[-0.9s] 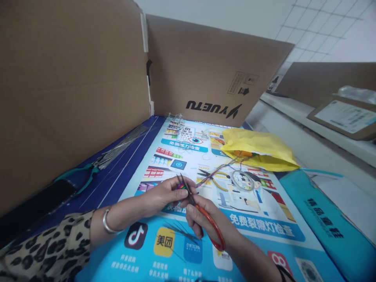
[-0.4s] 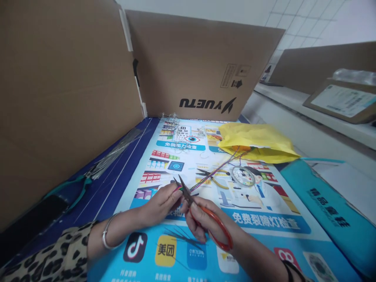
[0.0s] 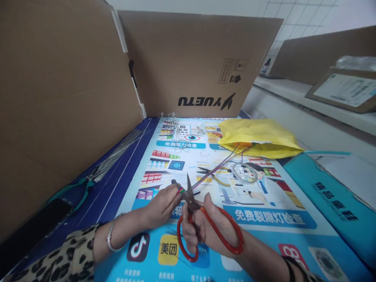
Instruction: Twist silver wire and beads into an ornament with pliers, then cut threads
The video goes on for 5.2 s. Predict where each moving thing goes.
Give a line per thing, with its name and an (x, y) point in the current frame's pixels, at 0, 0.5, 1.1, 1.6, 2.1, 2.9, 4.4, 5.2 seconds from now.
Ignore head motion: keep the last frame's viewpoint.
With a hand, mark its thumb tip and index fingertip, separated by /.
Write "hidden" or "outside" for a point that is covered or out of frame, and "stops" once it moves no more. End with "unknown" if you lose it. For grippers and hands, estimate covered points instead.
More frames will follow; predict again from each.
red-handled scissors: (192, 204) (190, 213) (190, 211) (203, 184) (210, 180) (207, 166) (195, 191) (214, 206)
bundle of multicolored threads: (200, 182) (198, 188) (198, 189) (192, 180) (201, 154) (235, 163) (217, 170) (205, 170)
left hand: (182, 196)/(182, 203) (182, 206)/(185, 204) (182, 210)/(184, 213) (176, 184)/(181, 191) (170, 140)/(176, 150) (196, 147)/(206, 143) (194, 171)/(198, 205) (190, 177)/(186, 187)
right hand: (208, 192)/(186, 221) (199, 204)/(190, 236) (203, 196)/(183, 231) (207, 184)/(197, 197) (208, 186)/(201, 197) (200, 169)/(199, 158) (199, 196)/(188, 189) (219, 204)/(209, 219)

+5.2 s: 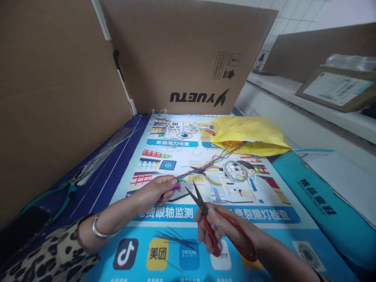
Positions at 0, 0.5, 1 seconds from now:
red-handled scissors: (203, 208) (192, 192) (197, 193)
left hand: (179, 179)/(176, 190) (182, 187)/(175, 198) (186, 186)/(190, 172)
right hand: (208, 207)/(198, 222) (193, 198)/(189, 207) (200, 200)/(192, 207)

